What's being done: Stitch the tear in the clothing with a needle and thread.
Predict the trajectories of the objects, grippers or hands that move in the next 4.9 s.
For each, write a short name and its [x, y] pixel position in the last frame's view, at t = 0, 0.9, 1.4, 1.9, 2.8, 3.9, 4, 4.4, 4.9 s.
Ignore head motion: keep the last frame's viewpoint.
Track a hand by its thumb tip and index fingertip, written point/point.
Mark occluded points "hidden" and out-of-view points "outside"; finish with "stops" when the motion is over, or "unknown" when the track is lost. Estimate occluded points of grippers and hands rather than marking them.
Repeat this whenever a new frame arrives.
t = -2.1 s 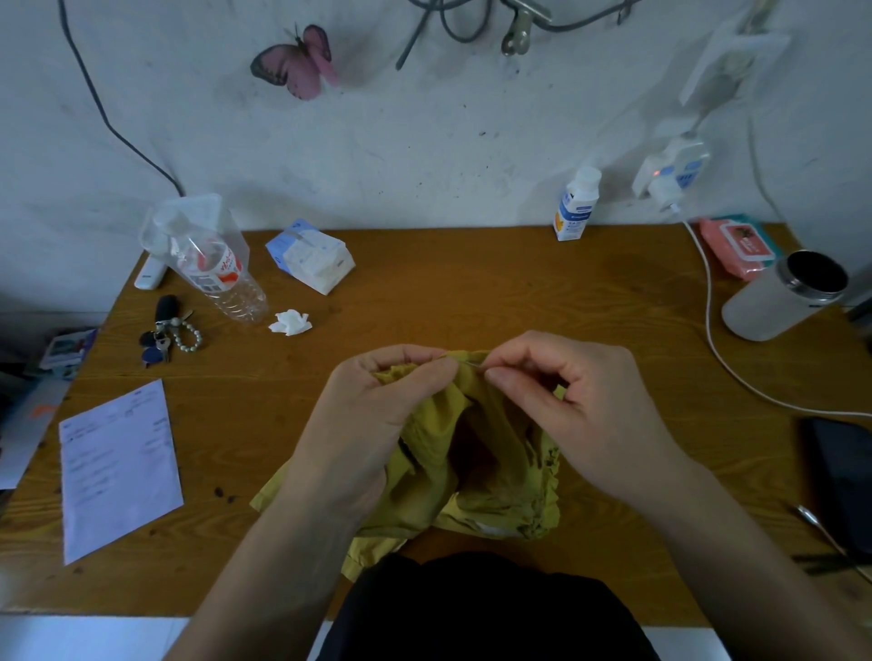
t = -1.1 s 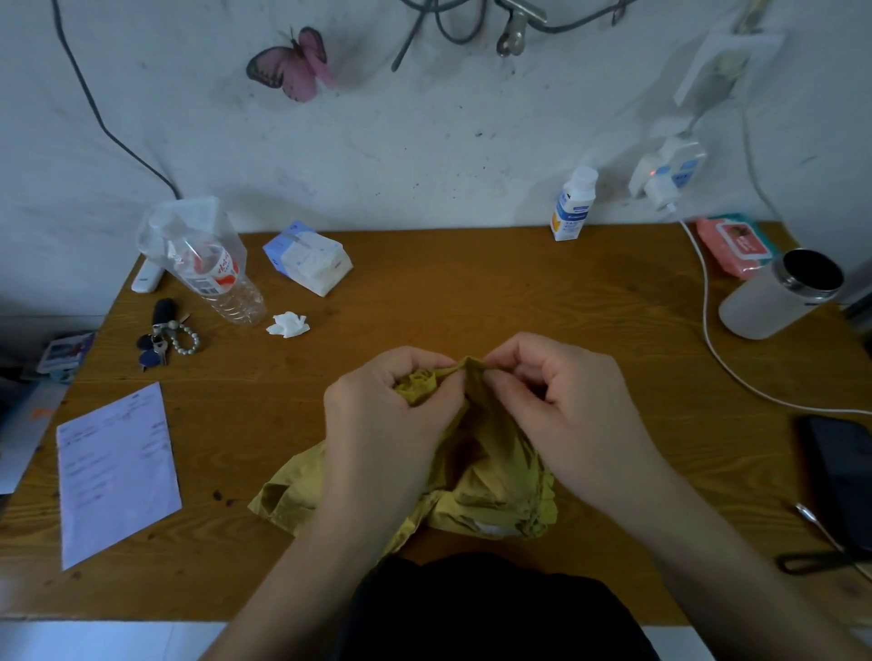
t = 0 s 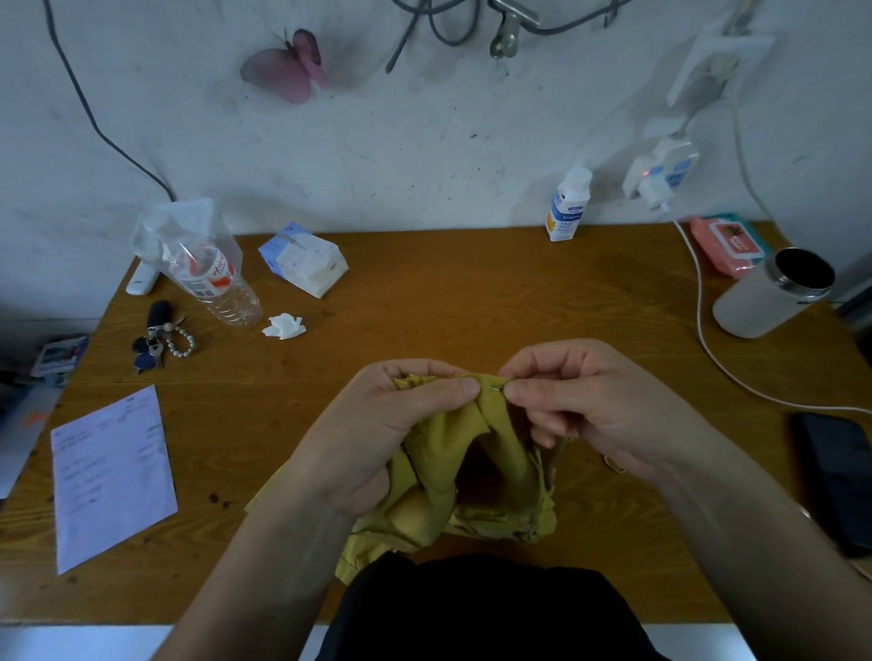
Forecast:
mustard yellow shorts: [439, 470] [435, 463] [430, 463] [426, 467] [430, 469] [428, 449] [425, 449] [416, 450] [412, 449]
sewing needle with thread: hidden hidden hidden hidden [444, 363] [641, 289] [666, 294] [721, 326] [790, 350]
left hand: [484, 397]/[492, 392] [460, 391]/[467, 389] [465, 396]/[471, 390] [466, 394]/[470, 392] [459, 380]/[478, 384] [389, 354]/[400, 354] [382, 352]/[389, 353] [363, 348]/[370, 349] [352, 344]/[357, 343]
right hand: [501, 398]/[494, 406] [489, 386]/[485, 374] [470, 378]/[468, 380] [459, 359]/[452, 367] [450, 341]/[445, 356] [635, 297]/[629, 301] [663, 302]/[656, 303] [722, 336]/[714, 331] [785, 361]/[783, 356]

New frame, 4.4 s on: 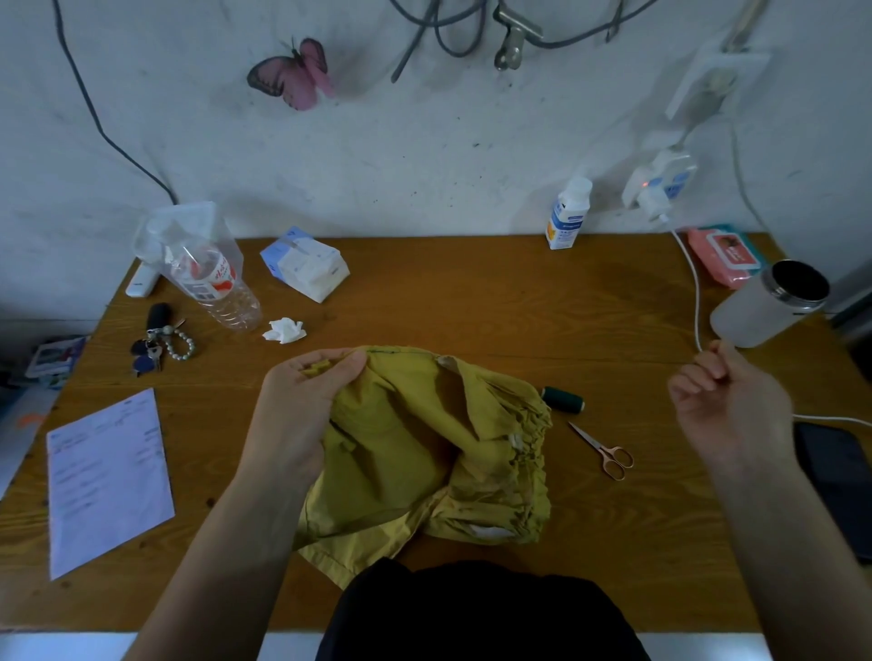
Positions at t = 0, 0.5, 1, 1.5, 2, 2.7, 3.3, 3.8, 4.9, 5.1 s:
mustard yellow shorts: [420, 457] [416, 455] [424, 456] [438, 467] [438, 466] [437, 470] [448, 479] [437, 474] [443, 483] [442, 481]
sewing needle with thread: [721, 337] [788, 361] [679, 330] [469, 380] [469, 381] [470, 382] [475, 383] [484, 389] [490, 409] [477, 399]
left hand: [368, 354]/[375, 355] [356, 350]/[362, 349] [394, 356]/[401, 352] [452, 382]/[467, 379] [456, 386]/[471, 383] [446, 376]/[461, 382] [471, 381]/[483, 386] [477, 391]/[477, 395] [494, 431]/[507, 430] [485, 425]/[495, 421]
right hand: [722, 346]/[714, 341] [783, 372]/[781, 367] [680, 337]/[671, 328] [481, 373]/[461, 376] [483, 376]/[462, 378] [473, 380]/[458, 391] [474, 381]/[465, 390] [488, 393]/[473, 408] [493, 406]/[495, 405] [483, 396]/[475, 397]

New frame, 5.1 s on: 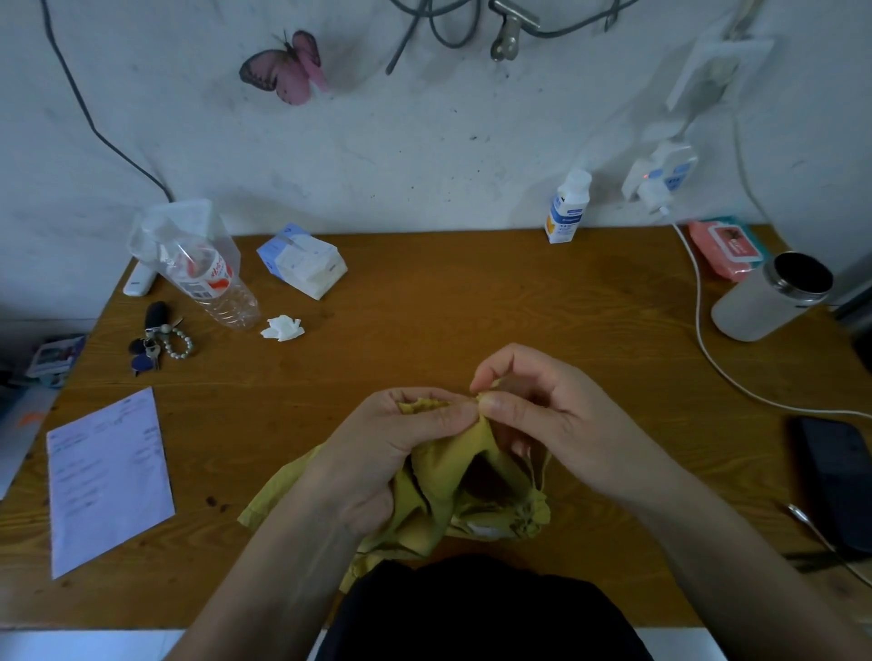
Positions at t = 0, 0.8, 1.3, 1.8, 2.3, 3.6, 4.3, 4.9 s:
mustard yellow shorts: [436, 481] [432, 479] [431, 476] [433, 477] [416, 456] [412, 453] [417, 465] [418, 465]
sewing needle with thread: [471, 398] [465, 393] [454, 376] [451, 345] [654, 287] [802, 349] [440, 374] [441, 376]
left hand: [480, 424]/[490, 419] [488, 420]/[493, 416] [473, 390]/[484, 397] [478, 389]/[489, 392] [383, 359]/[394, 363] [353, 355]/[361, 353] [417, 381]/[434, 373] [419, 383]/[436, 376]
right hand: [477, 395]/[470, 395] [476, 377]/[470, 385] [465, 356]/[459, 372] [470, 331]/[453, 347] [650, 296]/[644, 297] [793, 360]/[792, 356] [452, 373]/[436, 380] [450, 373]/[437, 381]

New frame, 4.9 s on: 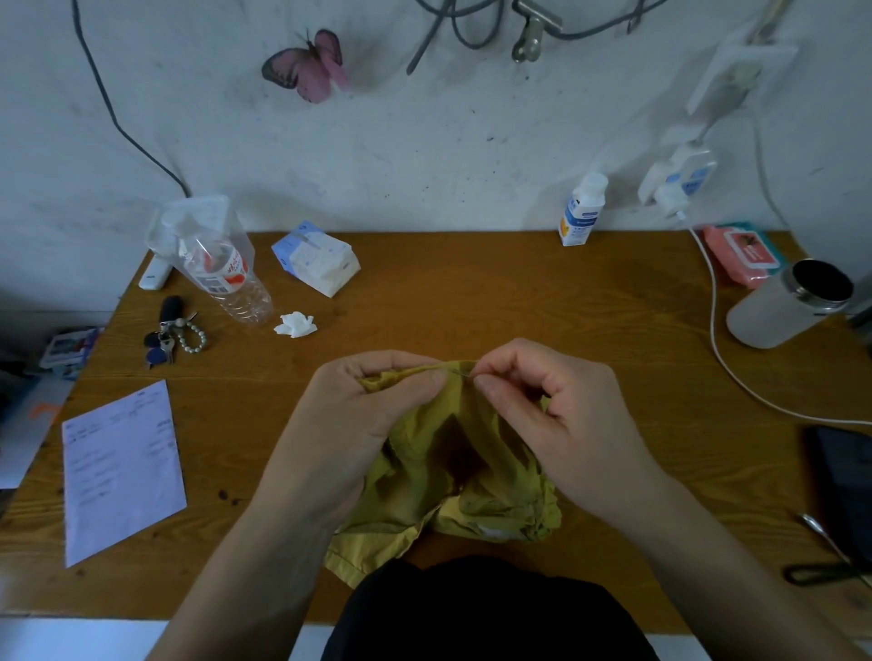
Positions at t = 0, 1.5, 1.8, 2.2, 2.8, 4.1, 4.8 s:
mustard yellow shorts: [443, 463] [451, 474] [453, 473] [453, 477] [451, 479] [447, 474] [457, 477]
sewing needle with thread: [466, 375] [497, 389] [508, 396] [506, 396] [481, 396] [466, 372] [482, 369]
left hand: [446, 381]/[462, 375] [482, 382]/[491, 387] [494, 403]/[498, 400] [502, 413]/[505, 410] [494, 419]/[509, 415] [492, 398]/[511, 397] [503, 393]/[528, 401]
right hand: [475, 372]/[462, 380] [498, 389]/[486, 406] [514, 408]/[492, 414] [515, 408]/[506, 421] [503, 397]/[495, 391] [483, 353]/[473, 360] [491, 348]/[477, 365]

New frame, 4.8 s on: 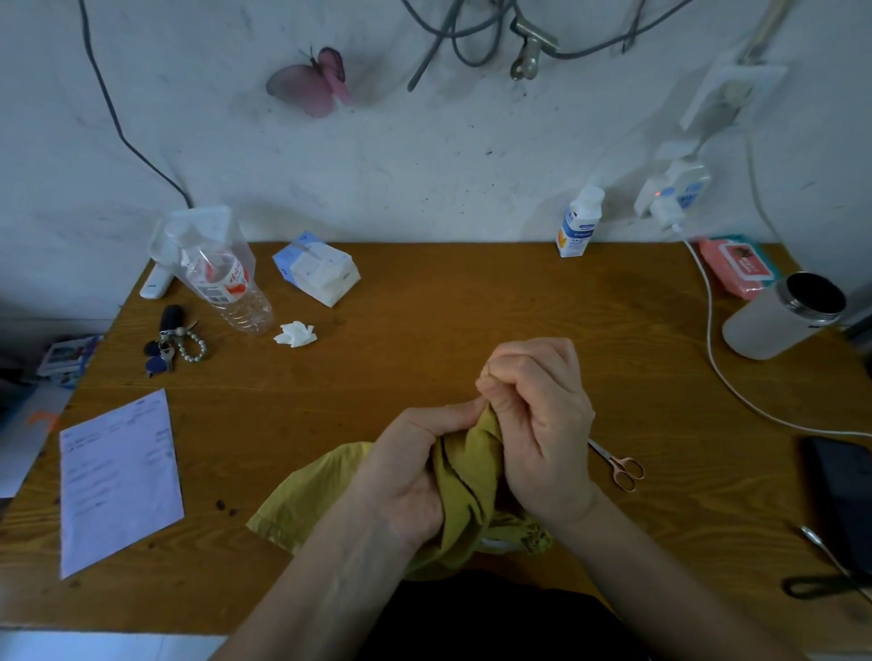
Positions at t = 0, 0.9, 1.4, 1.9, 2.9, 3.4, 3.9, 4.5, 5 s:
mustard yellow shorts: [456, 488] [443, 468] [431, 463] [428, 463] [433, 463] [438, 473] [439, 473] [441, 481] [461, 492]
sewing needle with thread: [481, 380] [574, 286] [688, 329] [773, 386] [612, 355] [462, 377] [462, 378] [472, 384] [473, 386]
left hand: [502, 405]/[527, 413] [434, 382]/[446, 381] [378, 360]/[386, 357] [376, 354]/[383, 355] [409, 363]/[418, 356] [449, 386]/[460, 376] [450, 391]/[461, 381] [454, 378]/[465, 381] [465, 390]/[471, 382]
right hand: [490, 360]/[476, 376] [556, 305]/[540, 312] [684, 339]/[676, 337] [769, 395]/[766, 392] [623, 378]/[604, 366] [471, 377]/[462, 389] [477, 377]/[468, 390] [479, 383]/[463, 400] [473, 388]/[467, 398]

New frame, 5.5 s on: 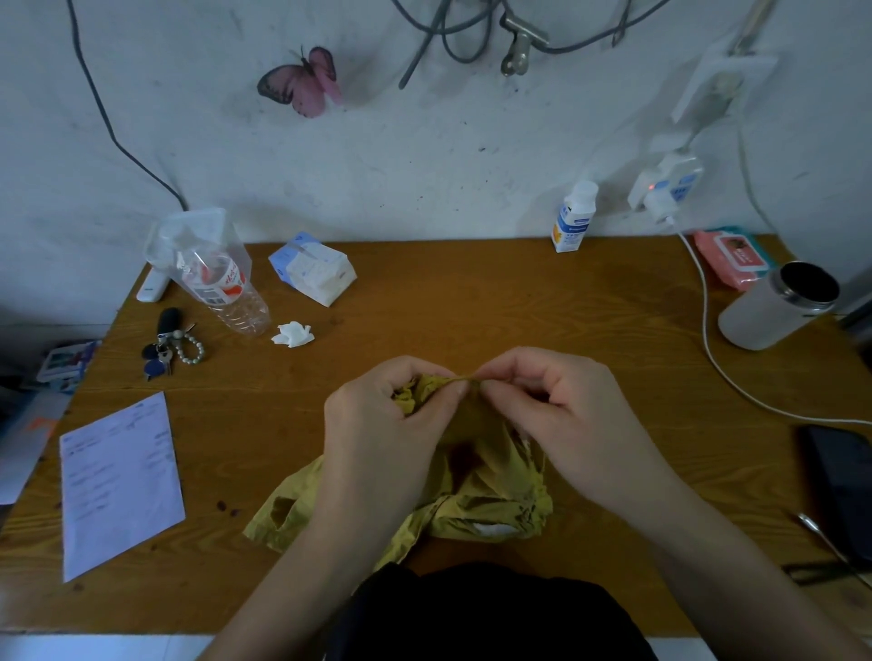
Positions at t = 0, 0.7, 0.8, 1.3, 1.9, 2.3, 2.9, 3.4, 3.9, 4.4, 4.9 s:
mustard yellow shorts: [447, 477] [439, 479] [439, 480] [442, 482] [443, 483] [442, 481] [448, 481] [446, 491] [431, 458] [420, 457] [413, 456]
sewing needle with thread: [473, 382] [493, 396] [494, 396] [488, 399] [467, 396] [471, 395] [467, 385] [447, 385] [594, 291] [682, 327] [700, 362]
left hand: [463, 377]/[472, 382] [479, 408]/[483, 405] [479, 405]/[485, 405] [481, 415]/[503, 415] [496, 417]/[507, 419] [497, 420]/[507, 421] [500, 406]/[520, 413] [485, 398]/[511, 408] [395, 361]/[407, 361] [364, 350]/[377, 350] [349, 345]/[358, 346]
right hand: [477, 379]/[457, 386] [496, 415]/[482, 415] [500, 409]/[486, 415] [488, 402]/[488, 421] [486, 389]/[486, 386] [476, 377]/[474, 388] [486, 357]/[470, 378] [460, 364]/[446, 374] [585, 300]/[580, 307] [676, 337]/[670, 336] [698, 370]/[689, 368]

